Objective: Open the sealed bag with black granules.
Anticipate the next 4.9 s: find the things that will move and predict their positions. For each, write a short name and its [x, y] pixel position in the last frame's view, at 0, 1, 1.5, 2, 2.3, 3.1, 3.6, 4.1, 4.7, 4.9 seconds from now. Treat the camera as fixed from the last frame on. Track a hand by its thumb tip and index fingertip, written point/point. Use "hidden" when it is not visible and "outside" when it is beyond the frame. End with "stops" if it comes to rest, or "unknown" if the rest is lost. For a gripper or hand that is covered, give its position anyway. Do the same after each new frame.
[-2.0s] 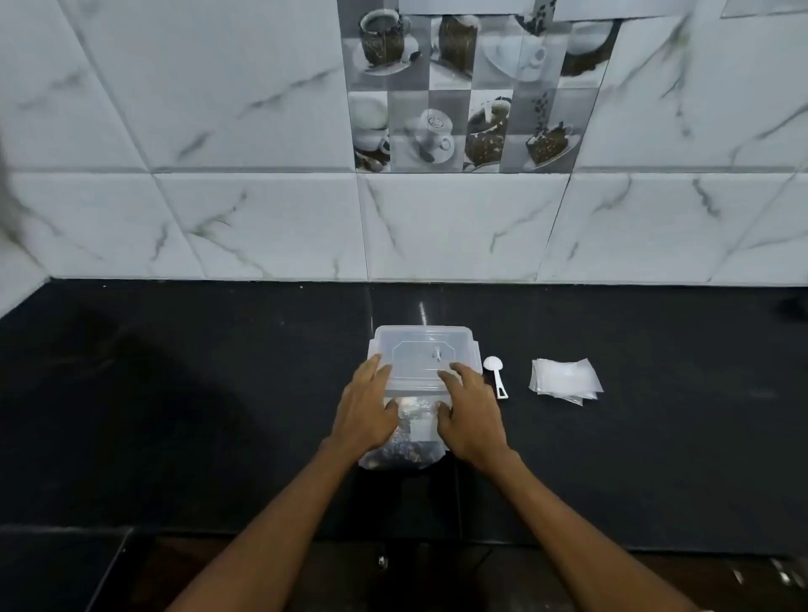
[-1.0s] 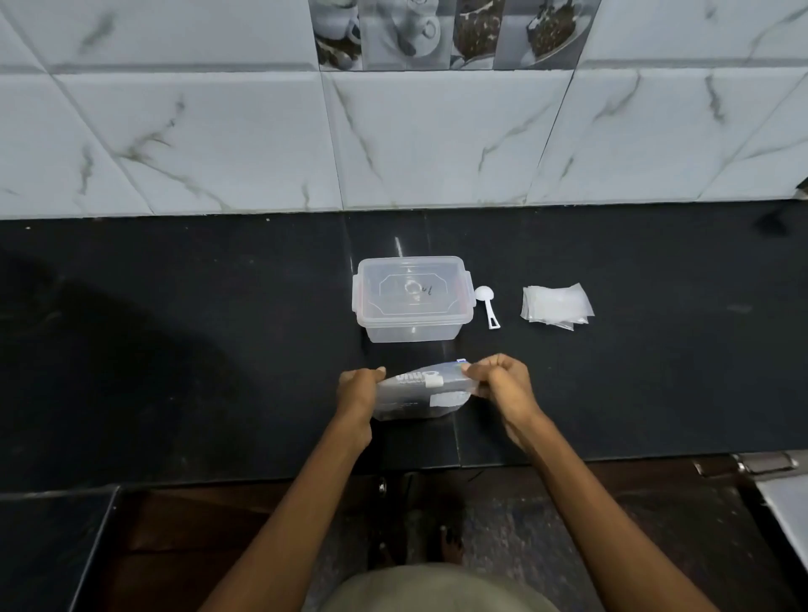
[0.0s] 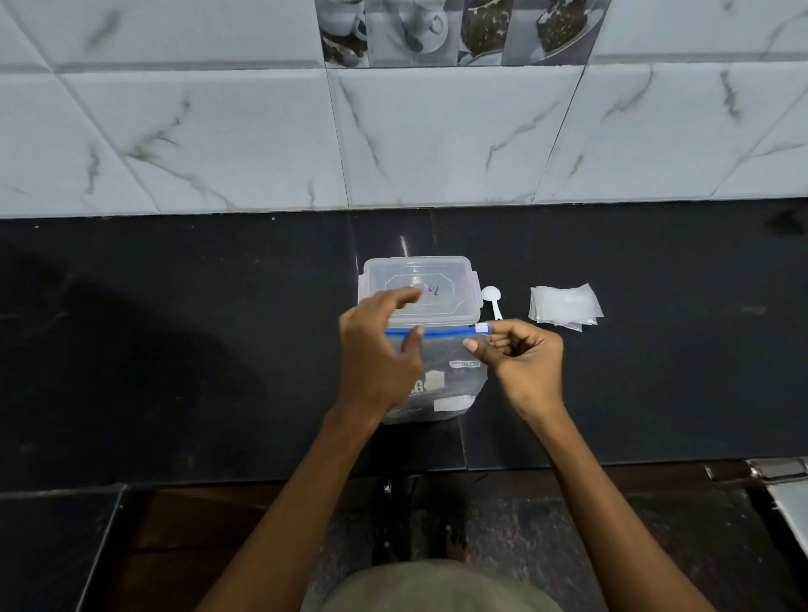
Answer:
clear zip bag with blue seal and black granules: [437, 375] [468, 373] [474, 378] [482, 384] [483, 385] [482, 381] [481, 383] [493, 390] [486, 385] [489, 395]
left hand: [422, 329]/[420, 294] [406, 330]/[411, 326] [413, 322]/[420, 314] [429, 317]/[438, 308] [429, 318]/[436, 308] [434, 314]/[441, 305] [454, 323]/[441, 295] [470, 343]/[476, 352] [464, 351]/[460, 350] [477, 341]/[467, 344]
right hand: [466, 344]/[476, 331] [535, 331]/[539, 312] [511, 331]/[504, 330] [477, 343]/[477, 345] [483, 340]/[481, 344] [488, 347]/[477, 346] [492, 359]/[480, 349] [491, 351]/[518, 339] [503, 340]/[498, 328] [471, 332]/[484, 319]

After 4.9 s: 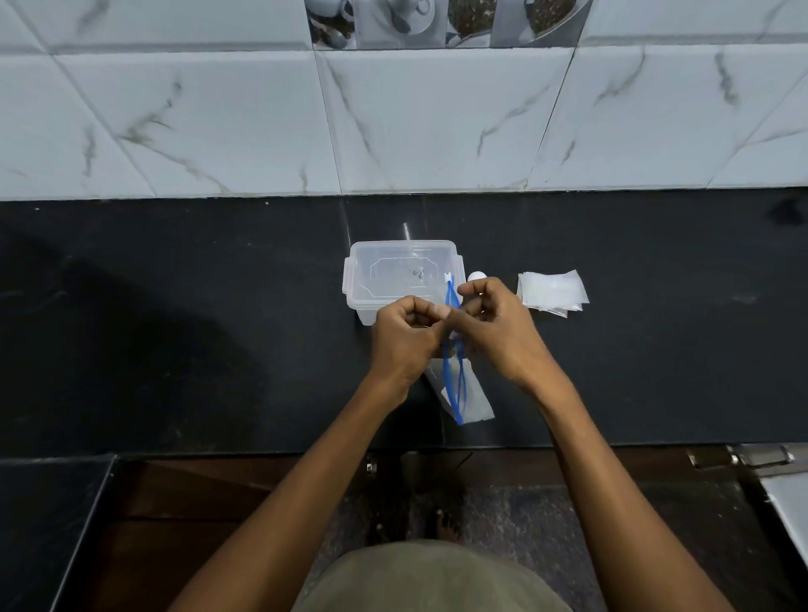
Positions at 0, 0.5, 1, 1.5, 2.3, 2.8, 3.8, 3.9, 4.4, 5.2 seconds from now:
clear zip bag with blue seal and black granules: [458, 371] [451, 359] [442, 372] [456, 376] [440, 377] [447, 385] [449, 387] [443, 389] [434, 391] [455, 393]
left hand: [450, 320]/[441, 323] [414, 344]/[430, 345] [402, 349]/[419, 333] [438, 387]/[435, 357] [406, 363]/[437, 362] [413, 380]/[413, 360] [412, 368]/[437, 364] [428, 389]/[431, 368] [413, 374]/[417, 383] [404, 392]/[409, 382]
right hand: [442, 310]/[457, 297] [479, 322]/[472, 315] [454, 336]/[460, 361] [468, 346]/[457, 344] [449, 354]/[452, 354] [488, 378]/[483, 381] [471, 378]/[458, 369] [459, 387]/[452, 373] [461, 395]/[470, 367] [491, 398]/[509, 376]

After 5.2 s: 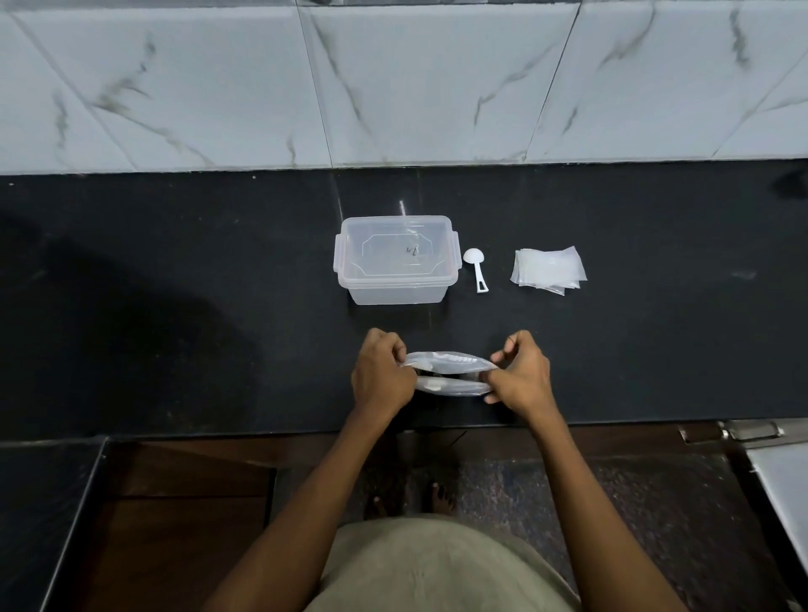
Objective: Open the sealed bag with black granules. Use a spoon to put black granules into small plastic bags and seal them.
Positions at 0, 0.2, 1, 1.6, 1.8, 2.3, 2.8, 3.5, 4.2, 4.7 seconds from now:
clear zip bag with blue seal and black granules: [449, 374] [447, 375] [436, 361] [434, 352] [439, 345] [441, 305] [444, 297] [425, 290] [452, 278] [452, 278]
left hand: [398, 372]/[402, 363] [403, 373]/[406, 362] [411, 380]/[422, 337] [410, 376]/[414, 347] [412, 380]/[421, 334] [420, 329]/[413, 311] [419, 328]/[418, 297] [406, 320]/[399, 310] [443, 324]/[451, 319] [450, 323]/[454, 316]
right hand: [486, 378]/[504, 356] [471, 376]/[489, 354] [459, 378]/[444, 338] [466, 369]/[451, 355] [458, 368]/[454, 339] [462, 333]/[452, 327] [457, 326]/[447, 311] [470, 317]/[466, 309] [528, 282]/[521, 266] [547, 287]/[536, 273]

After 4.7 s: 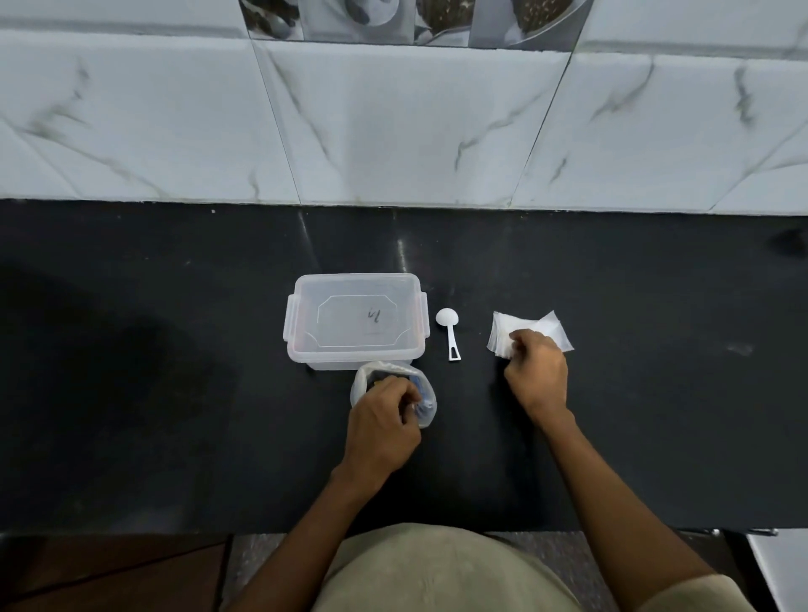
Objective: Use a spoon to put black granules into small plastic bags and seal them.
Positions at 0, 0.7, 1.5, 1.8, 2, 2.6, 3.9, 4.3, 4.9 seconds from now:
clear zip bag with blue seal and black granules: [396, 390] [396, 390] [396, 390] [396, 390] [396, 390] [396, 390] [396, 390] [396, 390] [404, 408]
white plastic spoon: [449, 331] [449, 331] [449, 331] [449, 331] [449, 331] [449, 331] [448, 362] [414, 395] [424, 388]
small clear plastic bag: [534, 332] [466, 347] [440, 351] [426, 360] [421, 365] [414, 391] [353, 417] [366, 422] [373, 418]
left hand: [411, 407]/[417, 401] [454, 369]/[447, 349] [435, 360]/[438, 364] [420, 372]/[415, 370] [421, 376]/[406, 342] [420, 413]/[426, 360] [366, 430]/[355, 403] [378, 430]/[376, 403] [392, 428]/[392, 397]
right hand: [525, 361]/[515, 342] [486, 359]/[491, 350] [448, 371]/[455, 364] [459, 381]/[434, 375] [439, 376]/[424, 370] [438, 404]/[407, 390] [470, 380]/[464, 384] [440, 406]/[438, 408] [432, 404]/[431, 408]

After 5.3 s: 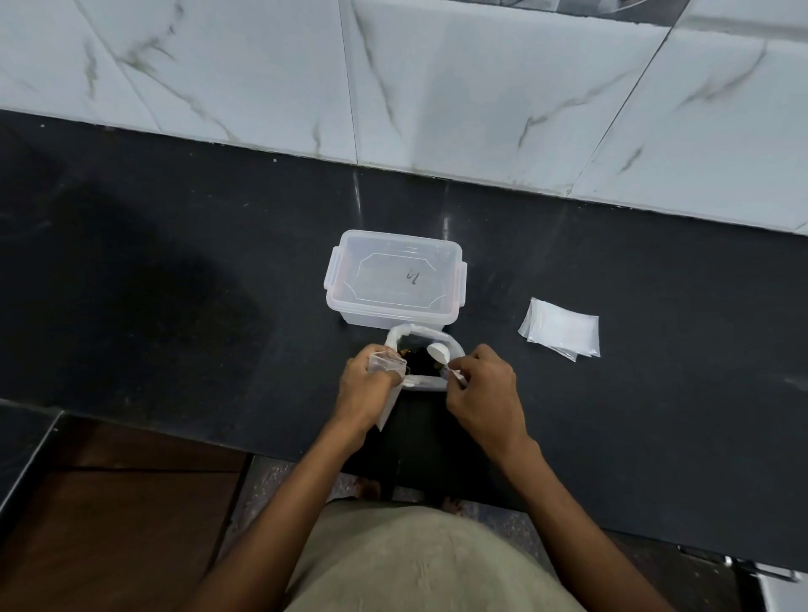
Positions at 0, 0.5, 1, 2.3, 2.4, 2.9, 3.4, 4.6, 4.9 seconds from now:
clear zip bag with blue seal and black granules: [424, 357] [443, 350] [449, 346] [428, 355] stops
white plastic spoon: [446, 360] [448, 356] [449, 359] [412, 342] [415, 345] [402, 334] [429, 327] [451, 363] [448, 358]
small clear plastic bag: [388, 379] [400, 373] [405, 375] [396, 352] [396, 352] [393, 348] [390, 343] [401, 384] [393, 365]
left hand: [398, 374]/[404, 357] [419, 367]/[417, 346] [425, 374]/[427, 354] [419, 350]/[397, 332] [419, 350]/[395, 331] [424, 342]/[395, 321] [417, 339]/[392, 328] [412, 381]/[399, 362] [410, 370]/[388, 353]
right hand: [451, 373]/[450, 375] [461, 369]/[450, 367] [458, 370]/[459, 385] [433, 354]/[432, 360] [433, 355]/[430, 357] [431, 356]/[428, 352] [444, 341]/[447, 343] [462, 375]/[466, 378] [460, 368]/[463, 370]

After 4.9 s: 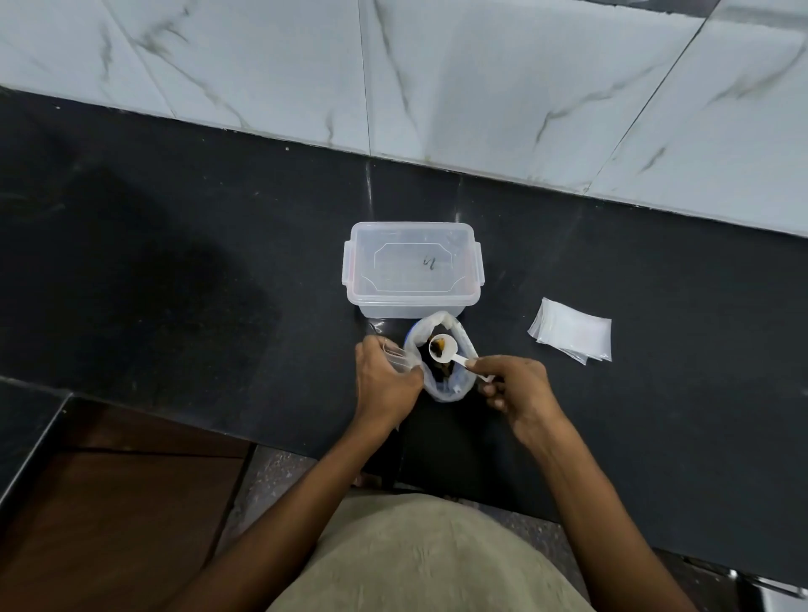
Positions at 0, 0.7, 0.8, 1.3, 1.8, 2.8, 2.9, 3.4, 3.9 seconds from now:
white plastic spoon: [456, 357] [422, 340] [422, 341] [427, 340] [456, 366] hidden hidden hidden hidden
small clear plastic bag: [399, 361] [409, 349] [408, 350] [409, 346] [394, 339] [427, 355] [429, 358] [438, 363] [412, 353]
left hand: [416, 367]/[395, 349] [440, 341]/[405, 328] [439, 341]/[405, 329] [442, 345]/[408, 323] [404, 345]/[411, 314] [415, 345]/[413, 340] [419, 351]/[416, 345] [420, 356]/[422, 349] [394, 342]/[396, 336]
right hand: [468, 368]/[470, 370] [443, 361]/[443, 355] [441, 361]/[440, 357] [445, 359]/[445, 353] [464, 375]/[462, 378] [443, 345]/[444, 340] [437, 351]/[441, 351] [435, 361]/[442, 358] [429, 352]/[430, 354]

